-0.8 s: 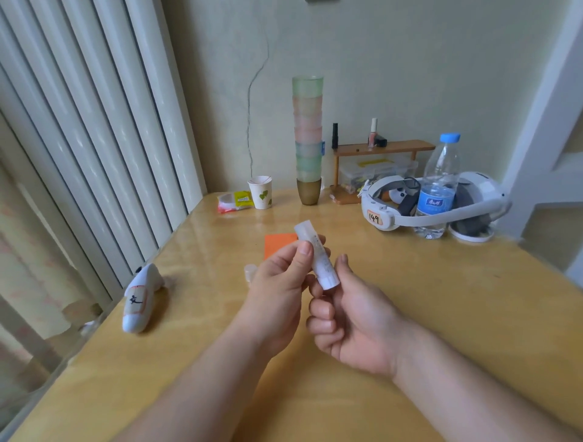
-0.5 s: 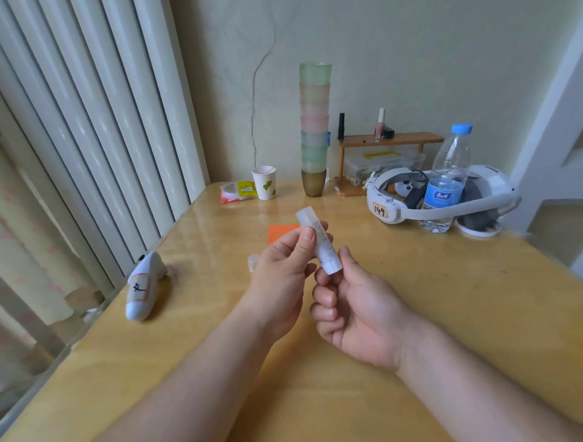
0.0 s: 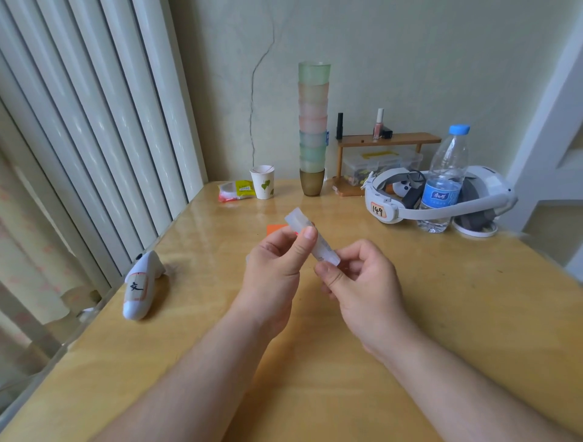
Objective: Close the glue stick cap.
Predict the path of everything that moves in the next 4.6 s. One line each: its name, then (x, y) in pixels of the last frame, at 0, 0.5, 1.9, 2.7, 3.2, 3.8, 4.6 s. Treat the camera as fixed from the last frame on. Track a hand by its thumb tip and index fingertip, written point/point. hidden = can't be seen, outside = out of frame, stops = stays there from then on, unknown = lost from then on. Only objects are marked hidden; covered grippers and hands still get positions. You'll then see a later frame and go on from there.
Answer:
white glue stick: (313, 237) (316, 241) (311, 248) (315, 261) (312, 263) (314, 263) (319, 257)
translucent glue stick cap: hidden hidden hidden (257, 264) (284, 244) (296, 241) (308, 234)
left hand: (316, 228)/(319, 239) (312, 234)/(319, 238) (323, 249)/(311, 252) (267, 265)/(256, 253) (278, 235)/(277, 243) (292, 235)/(288, 235) (314, 246)/(309, 225)
right hand: (315, 263)/(330, 261) (348, 238)/(322, 278) (318, 257)/(309, 254) (310, 274)/(310, 269) (307, 277)/(307, 263) (312, 275)/(311, 264) (313, 263)/(307, 260)

